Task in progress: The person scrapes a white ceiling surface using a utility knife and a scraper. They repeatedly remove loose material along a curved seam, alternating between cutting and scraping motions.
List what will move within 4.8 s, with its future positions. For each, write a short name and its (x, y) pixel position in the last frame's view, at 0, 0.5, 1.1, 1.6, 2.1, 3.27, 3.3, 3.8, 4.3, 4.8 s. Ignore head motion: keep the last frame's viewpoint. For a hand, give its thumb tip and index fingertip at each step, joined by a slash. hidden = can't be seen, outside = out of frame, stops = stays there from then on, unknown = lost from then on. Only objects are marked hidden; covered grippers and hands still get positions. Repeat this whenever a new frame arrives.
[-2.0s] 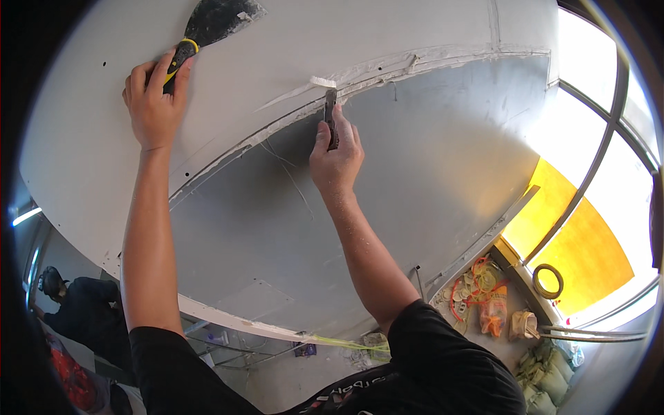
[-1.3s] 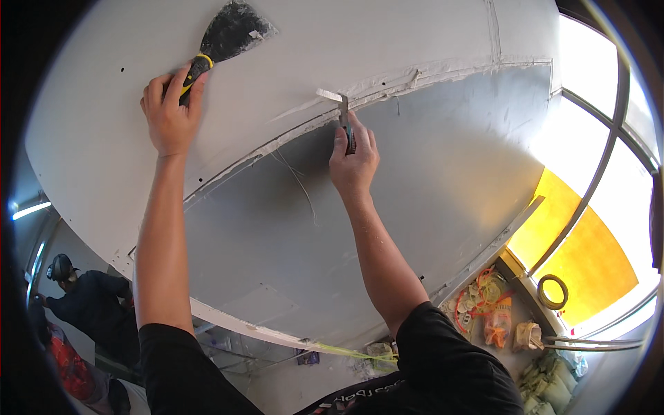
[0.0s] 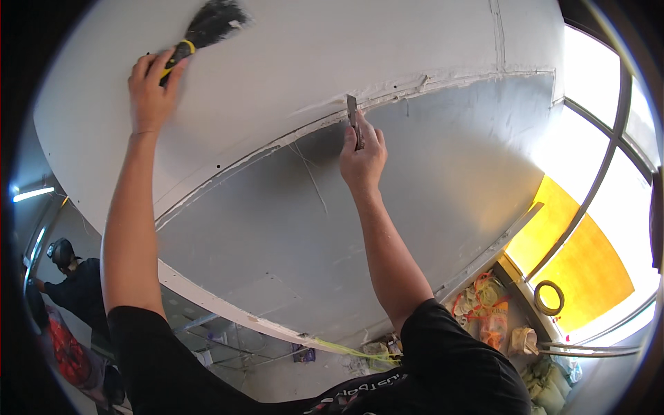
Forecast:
metal utility knife: (355, 122) (319, 145) (342, 126) (344, 125) (333, 220) (420, 97) (419, 97) (398, 102) (367, 111) (332, 123)
right hand: (352, 128)/(361, 110) (313, 150)/(317, 132) (339, 129)/(352, 113) (340, 129)/(351, 114) (328, 222)/(330, 205) (417, 95)/(425, 87) (416, 95)/(425, 85) (394, 99)/(405, 88) (363, 110)/(375, 98) (327, 125)/(340, 113)

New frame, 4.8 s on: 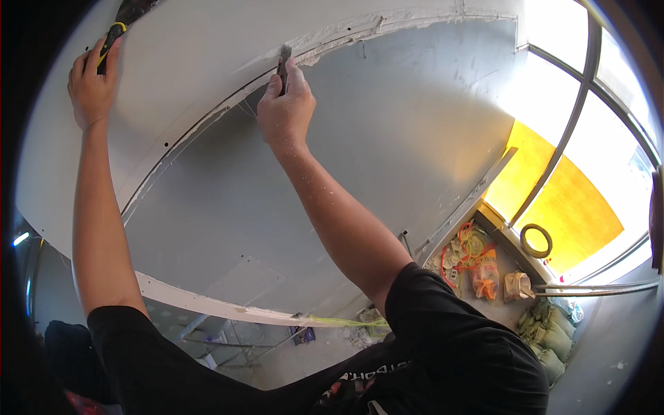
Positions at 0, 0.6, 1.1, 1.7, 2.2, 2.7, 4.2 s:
wide scraper with black and yellow handle: (122, 22) (123, 22) (124, 24) (118, 27) (120, 27) (112, 29) (331, 240)
metal utility knife: (283, 75) (283, 84) (289, 76) (302, 127) (399, 45) (393, 38) (477, 284)
left hand: (115, 48)/(106, 38) (117, 46)/(108, 37) (118, 44)/(110, 34) (110, 55)/(102, 45) (108, 55)/(101, 45) (102, 59)/(96, 48) (335, 259)/(312, 226)
right hand: (278, 76)/(291, 64) (276, 84)/(290, 67) (284, 75)/(299, 60) (297, 130)/(304, 108) (397, 42)/(399, 33) (391, 35)/(399, 28) (477, 290)/(476, 286)

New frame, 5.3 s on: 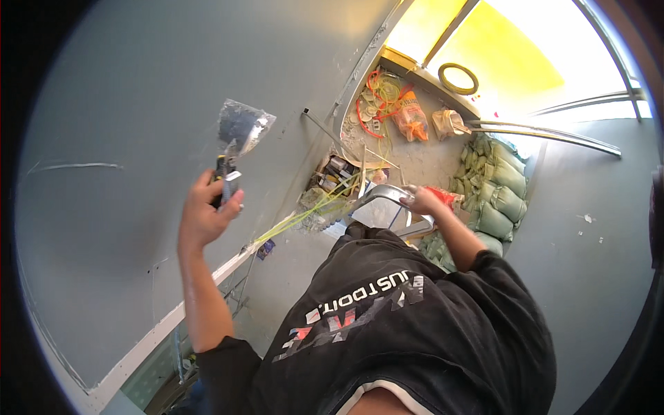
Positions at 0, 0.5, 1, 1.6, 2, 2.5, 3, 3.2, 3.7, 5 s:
wide scraper with black and yellow handle: (233, 148) (208, 121) (195, 129) (196, 149) (201, 146) (204, 133) (328, 62) (389, 49) (468, 95) (460, 186)
metal utility knife: (229, 184) (202, 158) (188, 168) (196, 188) (200, 186) (203, 172) (324, 104) (384, 80) (319, 62) hidden
left hand: (241, 196)/(232, 197) (208, 171)/(200, 167) (199, 177)/(197, 169) (201, 191)/(196, 179) (206, 186)/(199, 174) (213, 174)/(204, 166) (343, 117)/(336, 114) (403, 102)/(398, 97) (331, 79)/(327, 64) unknown
right hand: (399, 201)/(403, 185) (401, 187)/(408, 193) (399, 184)/(404, 195) (418, 213)/(419, 208) (449, 279)/(449, 276) (451, 270)/(450, 270) (440, 109)/(428, 110) (408, 59)/(373, 73) (463, 92)/(451, 98) (453, 185)/(452, 196)

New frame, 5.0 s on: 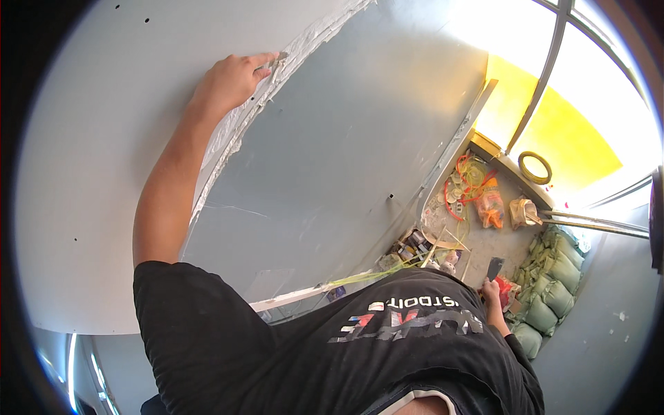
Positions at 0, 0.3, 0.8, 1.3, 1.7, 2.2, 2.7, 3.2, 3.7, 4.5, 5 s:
wide scraper with black and yellow handle: (492, 276) (488, 270) (503, 283) (503, 279) (500, 275) (488, 266) (499, 301) (501, 273) (501, 290) (498, 284) (500, 277)
metal utility knife: (266, 64) (265, 67) (246, 90) (259, 67) (263, 67) (265, 70) (242, 64) (255, 64) (232, 79) (259, 60) (251, 78)
left hand: (269, 68)/(272, 56) (267, 71)/(272, 57) (246, 86)/(254, 72) (263, 73)/(270, 61) (263, 71)/(269, 60) (264, 72)/(271, 61) (243, 68)/(255, 57) (256, 70)/(263, 57) (228, 91)/(242, 77) (260, 66)/(267, 56) (250, 79)/(261, 67)
right hand: (486, 275)/(484, 284) (482, 271)/(479, 280) (497, 279)/(492, 286) (498, 276)/(493, 283) (497, 274)/(491, 280) (483, 267)/(479, 275) (495, 297)/(491, 304) (496, 272)/(491, 279) (495, 288)/(492, 295) (493, 283)/(490, 290) (494, 277)/(490, 285)

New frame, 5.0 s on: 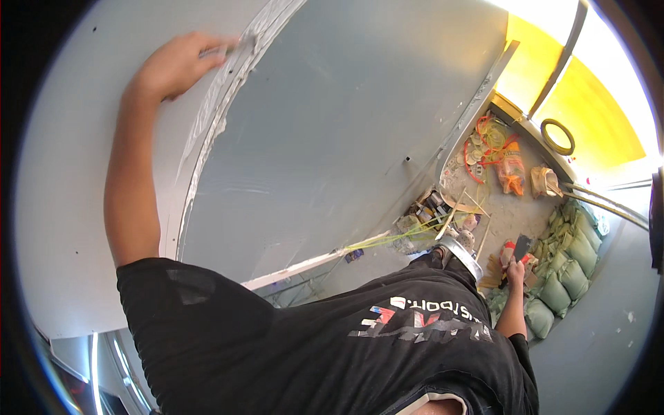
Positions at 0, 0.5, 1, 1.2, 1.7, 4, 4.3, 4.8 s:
wide scraper with black and yellow handle: (519, 255) (515, 272) (521, 259) (520, 262) (523, 268) stops
metal utility knife: (224, 50) (219, 36) (226, 42) (215, 81) (228, 41) (223, 36) (227, 36) (211, 86)
left hand: (223, 52)/(236, 35) (219, 42)/(235, 22) (228, 51)/(233, 31) (222, 62)/(228, 43) (232, 47)/(242, 29) (228, 42)/(241, 23) (226, 42)/(239, 25) (207, 97)/(218, 86)
right hand: (513, 254)/(508, 262) (509, 270)/(505, 276) (515, 257)/(509, 264) (514, 259)/(509, 265) (516, 265)/(512, 272) (515, 266)/(510, 272) (512, 267)/(506, 273) (515, 271)/(510, 277)

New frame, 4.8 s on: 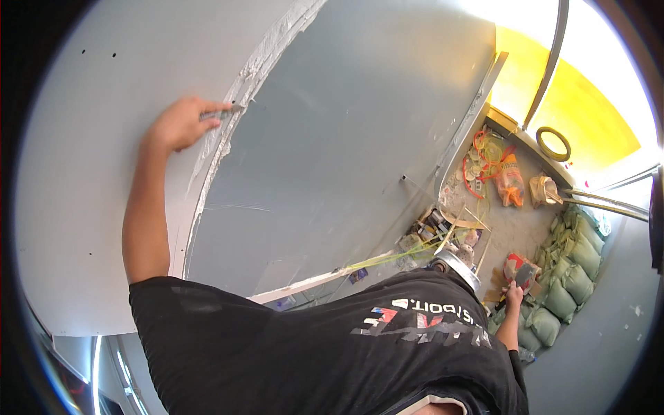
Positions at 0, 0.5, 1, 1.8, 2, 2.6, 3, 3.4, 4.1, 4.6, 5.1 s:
wide scraper with black and yellow handle: (520, 280) (520, 273) (517, 282) (511, 283) (511, 286) (510, 267) (510, 267) (514, 275) (514, 280) (510, 274) (510, 284)
metal utility knife: (218, 113) (232, 78) (220, 110) (211, 116) (218, 84) (233, 75) (221, 86) (229, 76) (217, 78) (231, 82) (215, 82)
left hand: (215, 123)/(224, 113) (232, 84)/(241, 68) (221, 114)/(228, 99) (214, 120)/(222, 103) (216, 90)/(226, 72) (228, 84)/(237, 67) (214, 90)/(226, 74) (224, 80)/(237, 67) (208, 90)/(222, 77) (221, 88)/(237, 75) (208, 93)/(223, 79)
right hand: (513, 280)/(510, 286) (514, 272)/(509, 278) (512, 280)/(508, 286) (507, 281)/(502, 288) (506, 283)/(502, 290) (503, 266)/(498, 272) (505, 265)/(501, 272) (508, 272)/(503, 278) (508, 277)/(503, 284) (503, 271)/(498, 278) (506, 280)/(501, 286)

